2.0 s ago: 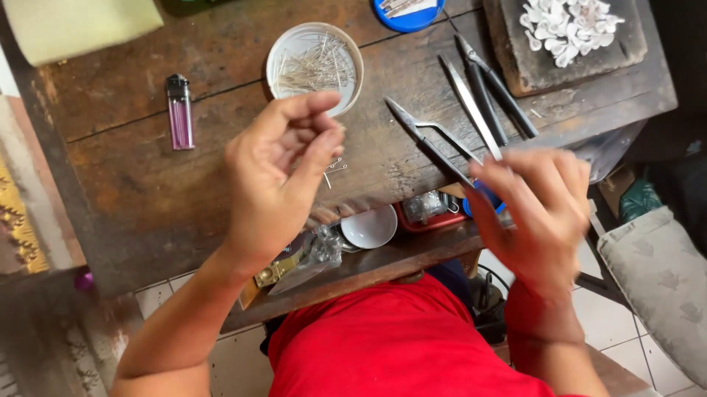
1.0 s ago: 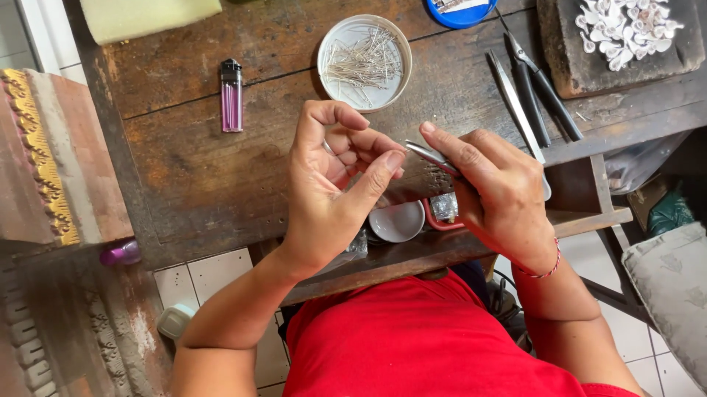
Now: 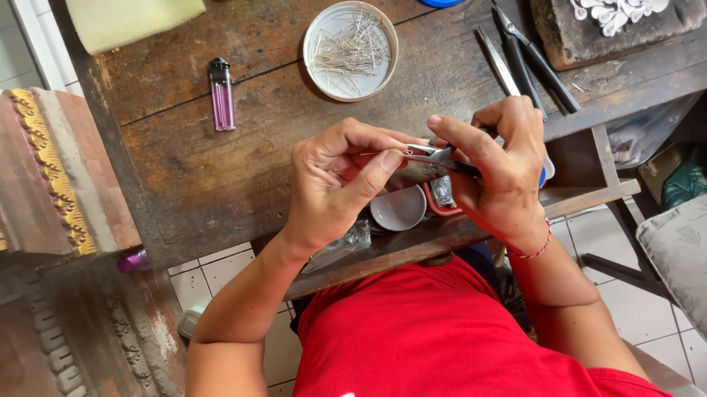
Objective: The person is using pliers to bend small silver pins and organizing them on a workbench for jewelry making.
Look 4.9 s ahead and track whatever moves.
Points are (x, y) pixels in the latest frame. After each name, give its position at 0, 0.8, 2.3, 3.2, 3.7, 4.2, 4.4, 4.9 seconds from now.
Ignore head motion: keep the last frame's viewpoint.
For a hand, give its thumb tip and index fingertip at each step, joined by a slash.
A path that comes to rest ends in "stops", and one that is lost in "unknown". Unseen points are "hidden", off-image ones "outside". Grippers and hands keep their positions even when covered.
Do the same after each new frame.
black-handled bent-nose pliers: (451, 161) (474, 150) (457, 164) stops
left hand: (397, 154)/(400, 153) (358, 127)/(362, 125) (362, 97)/(356, 97) (342, 96)/(337, 90) (345, 113)/(343, 103) (340, 97)/(338, 88) (338, 99)/(332, 99) (346, 111)/(334, 104)
right hand: (461, 143)/(436, 120) (483, 143)/(459, 113) (483, 163)/(451, 125) stops

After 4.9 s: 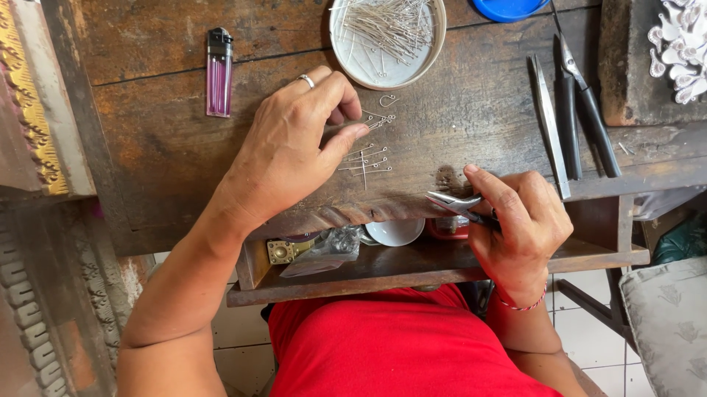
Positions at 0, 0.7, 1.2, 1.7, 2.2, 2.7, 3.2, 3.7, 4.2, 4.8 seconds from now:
bunch of silver pins: hidden hidden hidden hidden hidden hidden hidden hidden (412, 85) (386, 92)
small cluster of silver eye pins: (377, 122) (378, 135) (375, 143) stops
left hand: (360, 130)/(348, 122) (358, 142)/(349, 140) (344, 112)/(371, 96) (332, 116)/(378, 95) (366, 54)/(370, 31) (382, 28)/(375, 20) (387, 2)/outside outside (385, 59)/(378, 73) (389, 78)/(381, 87)
right hand: (499, 212)/(473, 167) (499, 212)/(472, 168) (501, 209)/(472, 167) (481, 197)/(474, 169) (480, 196)/(476, 172) (506, 214)/(477, 173) (503, 198)/(478, 173) (506, 209)/(478, 172) (473, 203)/(478, 167) (495, 198)/(476, 165)

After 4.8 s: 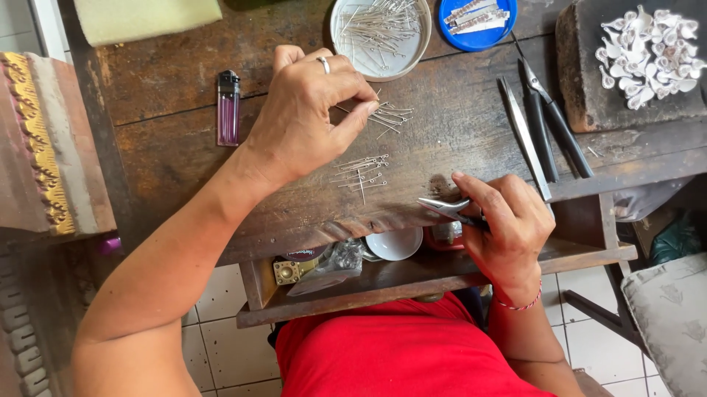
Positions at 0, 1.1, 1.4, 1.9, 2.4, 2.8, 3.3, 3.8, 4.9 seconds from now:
black-handled bent-nose pliers: (455, 212) (438, 205) (429, 196) (463, 207) (447, 215) (431, 236) (428, 220) (430, 220) (439, 222)
single silver eye pin: hidden (408, 182) (400, 181) (407, 184) (415, 188) (396, 209) (399, 190) (401, 193) (416, 196)
left hand: (375, 103)/(368, 111) (411, 207)/(410, 203) (407, 200)/(402, 201) (416, 229)/(399, 185) (404, 213)/(403, 204) (400, 227)/(402, 216) (395, 210)/(395, 207) (393, 200)/(394, 199) (408, 209)/(407, 203)
right hand: (480, 204)/(460, 175) (451, 210)/(426, 170) (447, 201)/(421, 168) (444, 207)/(431, 185) (417, 219)/(409, 215) (409, 260)/(394, 273) (414, 241)/(394, 258) (415, 240)/(397, 259) (412, 221)/(409, 223)

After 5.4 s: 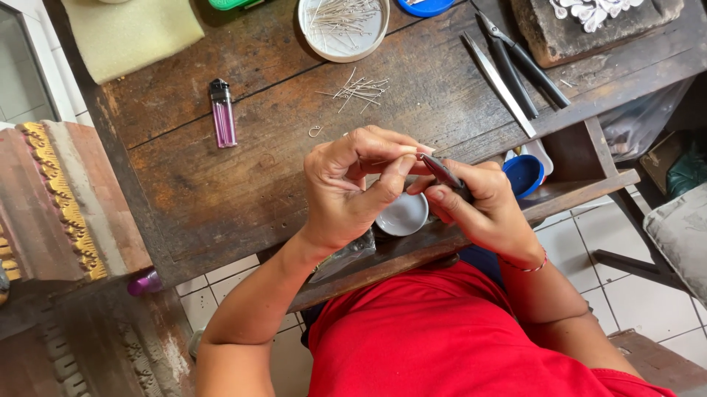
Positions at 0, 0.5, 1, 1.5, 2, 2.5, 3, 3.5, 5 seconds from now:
black-handled bent-nose pliers: (445, 175) (448, 178) (441, 177) (462, 172) (462, 175) (461, 155) (468, 162) (467, 163) (464, 168)
single silver eye pin: (418, 157) (419, 161) (421, 157) (431, 164) (430, 169) hidden hidden hidden hidden
left hand: (414, 161)/(413, 156) (417, 166)/(417, 160) (424, 166)/(422, 161) (431, 165)/(432, 162) (434, 169)/(436, 167) (359, 165)/(353, 140) (364, 170)/(345, 131) (357, 145)/(350, 136) (346, 129)/(325, 122)
right hand: (424, 190)/(425, 210) (429, 188)/(431, 203) (435, 169)/(428, 174) (464, 146)/(446, 133) (468, 159)/(440, 142) (481, 160)/(452, 120) (488, 160)/(462, 123) (487, 158)/(460, 122) (488, 167)/(458, 128)

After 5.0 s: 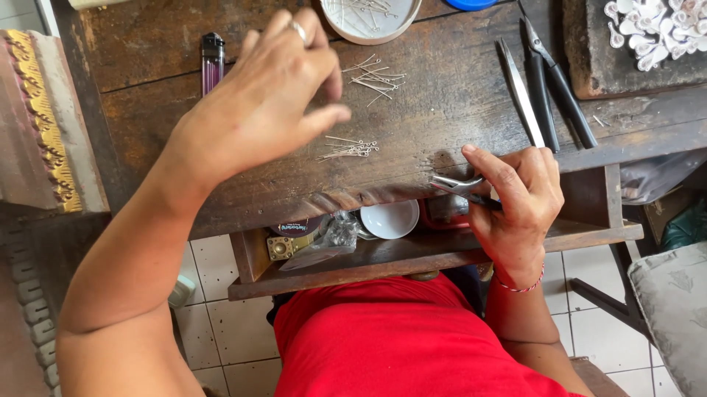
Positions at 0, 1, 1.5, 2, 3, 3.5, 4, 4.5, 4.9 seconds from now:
black-handled bent-nose pliers: (466, 191) (498, 145) (467, 146) (455, 148) (666, 198) (453, 175) (436, 195) (433, 203) (433, 208)
single silver eye pin: hidden hidden (397, 118) (393, 148) (389, 138) (429, 150) (387, 162) (386, 168) (388, 171)
left hand: (348, 122)/(326, 109) (352, 84)/(358, 90) (391, 121)/(395, 122) (385, 148)/(392, 153) (393, 140)/(381, 156) (422, 171)/(420, 160) (399, 173)/(401, 173) (401, 180)/(399, 184) (405, 180)/(394, 187)
right hand: (492, 194)/(470, 147) (486, 156)/(472, 123) (466, 143)/(451, 111) (461, 144)/(441, 112) (638, 155)/(644, 123) (447, 171)/(439, 145) (412, 217)/(390, 215) (420, 232)/(399, 244) (419, 234)/(395, 242)

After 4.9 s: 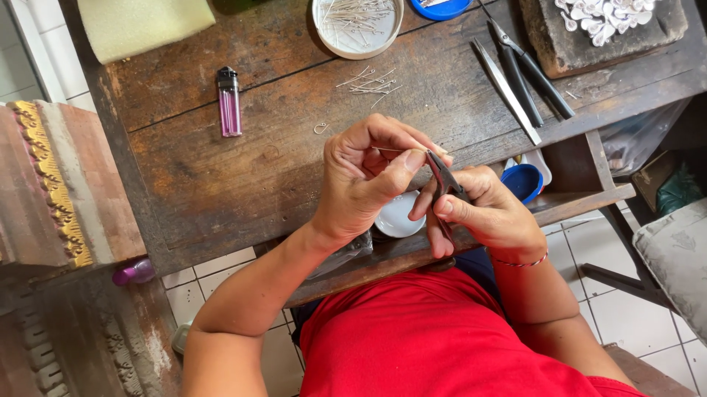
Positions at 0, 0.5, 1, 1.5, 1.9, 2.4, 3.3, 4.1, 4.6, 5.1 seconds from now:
black-handled bent-nose pliers: (445, 180) (451, 167) (457, 168) (464, 183) (468, 188) (462, 187) (475, 177) (471, 157) (469, 167) (500, 163)
single silver eye pin: (402, 150) (424, 138) (432, 145) (437, 159) (440, 167) (445, 165) (449, 167) (434, 139) (441, 153) hidden
left hand: (420, 152)/(411, 159) (422, 143)/(419, 142) (425, 155)/(418, 157) (431, 162)/(426, 159) (435, 170)/(429, 165) (444, 173)/(438, 172) (445, 174)/(449, 167) (433, 136)/(438, 135) (447, 157)/(450, 148) (368, 133)/(358, 116)
right hand: (438, 202)/(416, 219) (435, 186)/(419, 189) (440, 174)/(430, 158) (445, 199)/(428, 198) (447, 201)/(435, 202) (447, 191)/(439, 180) (476, 157)/(464, 135) (488, 152)/(467, 116) (480, 156)/(458, 128) (500, 155)/(490, 123)

